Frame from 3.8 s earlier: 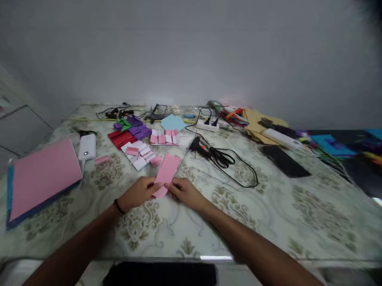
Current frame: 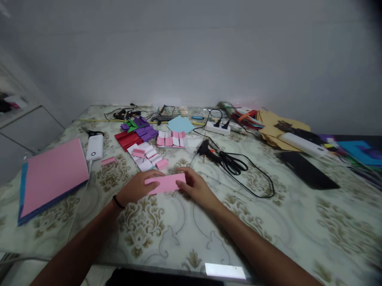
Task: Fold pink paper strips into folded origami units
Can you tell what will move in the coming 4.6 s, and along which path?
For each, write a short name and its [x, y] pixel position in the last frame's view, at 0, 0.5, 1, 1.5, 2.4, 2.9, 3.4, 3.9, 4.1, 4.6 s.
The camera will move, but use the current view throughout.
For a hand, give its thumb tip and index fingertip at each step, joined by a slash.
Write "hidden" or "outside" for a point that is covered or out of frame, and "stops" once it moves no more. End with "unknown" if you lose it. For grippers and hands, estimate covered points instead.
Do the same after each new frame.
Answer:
pink paper strip: [165, 184] [164, 192] [166, 196] [165, 194] [160, 189] [165, 191] [165, 192] [165, 193] [164, 194] [162, 196]
left hand: [158, 183]/[164, 177] [166, 190]/[166, 191] [168, 190]/[171, 193] [168, 186]/[167, 194] [162, 182]/[159, 190] [166, 184]/[164, 191] [168, 185]/[168, 191] unknown
right hand: [176, 180]/[175, 171] [172, 187]/[174, 187] [174, 194]/[170, 188] [176, 183]/[173, 189] [173, 178]/[170, 184] [173, 180]/[172, 184] [173, 181]/[174, 185] [175, 178]/[177, 187] [175, 179]/[178, 186] [176, 179]/[180, 187]

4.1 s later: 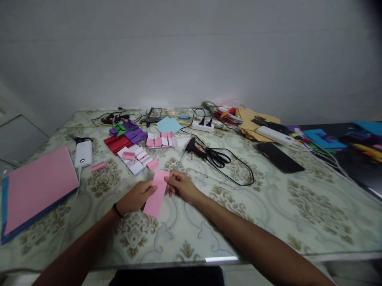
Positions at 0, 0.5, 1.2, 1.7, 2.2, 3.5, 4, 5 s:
pink paper strip: [156, 193] [154, 196] [155, 198] [153, 206] [153, 207] [158, 195] [160, 189] [155, 174]
left hand: [159, 186]/[158, 194] [158, 187]/[157, 195] [158, 185]/[155, 195] [159, 185]/[157, 194] [158, 186]/[152, 196] [160, 187]/[156, 197] [158, 185]/[151, 197] [156, 181]/[151, 194]
right hand: [165, 178]/[169, 184] [166, 178]/[171, 185] [166, 178]/[171, 189] [162, 183]/[168, 191] [162, 184]/[169, 193] stops

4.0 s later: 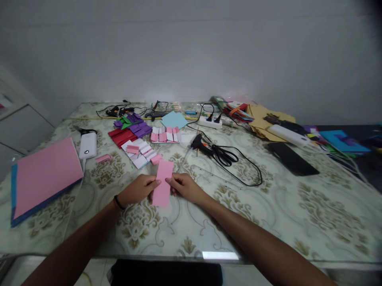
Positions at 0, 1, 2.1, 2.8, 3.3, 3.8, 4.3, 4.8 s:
pink paper strip: [163, 184] [158, 169] [159, 169] [158, 166] [158, 166] [159, 169] [161, 171] [163, 174]

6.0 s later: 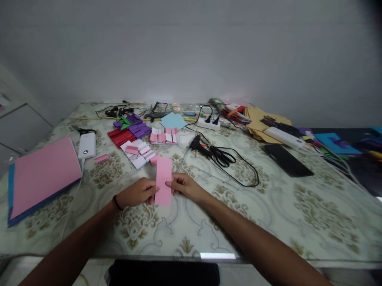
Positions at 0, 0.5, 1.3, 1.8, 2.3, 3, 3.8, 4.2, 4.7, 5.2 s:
pink paper strip: [164, 181] [163, 187] [164, 193] [163, 199] [162, 205] [161, 204] [152, 187] [144, 179] [167, 200] [168, 203]
left hand: [161, 188]/[153, 201] [161, 183]/[155, 195] [162, 188]/[155, 200] [162, 186]/[155, 197] [162, 187]/[158, 195] [161, 182]/[154, 193] [146, 166]/[144, 172] [133, 158]/[131, 165] [161, 180]/[158, 185] [161, 185]/[159, 188]
right hand: [166, 183]/[172, 189] [165, 188]/[174, 192] [165, 186]/[173, 192] [165, 185]/[170, 193] [164, 188]/[173, 191] [163, 186]/[171, 192] [161, 194]/[167, 197] [164, 182]/[167, 190] [163, 187]/[167, 191] [163, 189]/[168, 192]

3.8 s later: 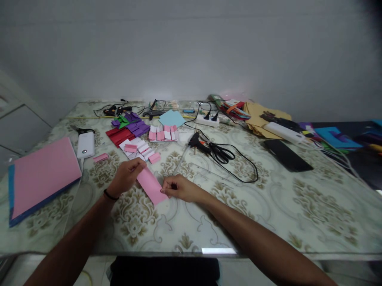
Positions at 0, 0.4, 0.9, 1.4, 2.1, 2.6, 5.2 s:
pink paper strip: [151, 185] [143, 177] [165, 197] [167, 200] [144, 180] [151, 180] [159, 193]
left hand: [144, 164]/[143, 171] [131, 156]/[130, 164] [159, 177]/[157, 183] [160, 183]/[158, 186] [136, 163]/[133, 167] [141, 166]/[139, 170] unknown
right hand: [160, 191]/[166, 194] [163, 180]/[166, 187] [161, 185]/[166, 189] [162, 187]/[167, 190] [165, 187]/[168, 186] [169, 172]/[168, 185] [162, 187]/[165, 190]

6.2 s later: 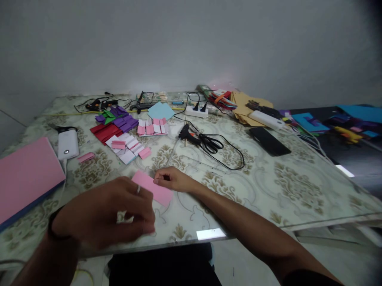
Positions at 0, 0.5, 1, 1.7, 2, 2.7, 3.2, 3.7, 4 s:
pink paper strip: [153, 188] [154, 188] [157, 193] [144, 183] [139, 179] [156, 198] stops
left hand: [143, 222]/[137, 224] [148, 177]/[148, 176] [151, 183]/[152, 186] [136, 168]/[133, 172] [131, 161]/[129, 166] [152, 178]/[150, 180] [151, 181]/[151, 184] [146, 179]/[144, 182] [149, 177]/[149, 179]

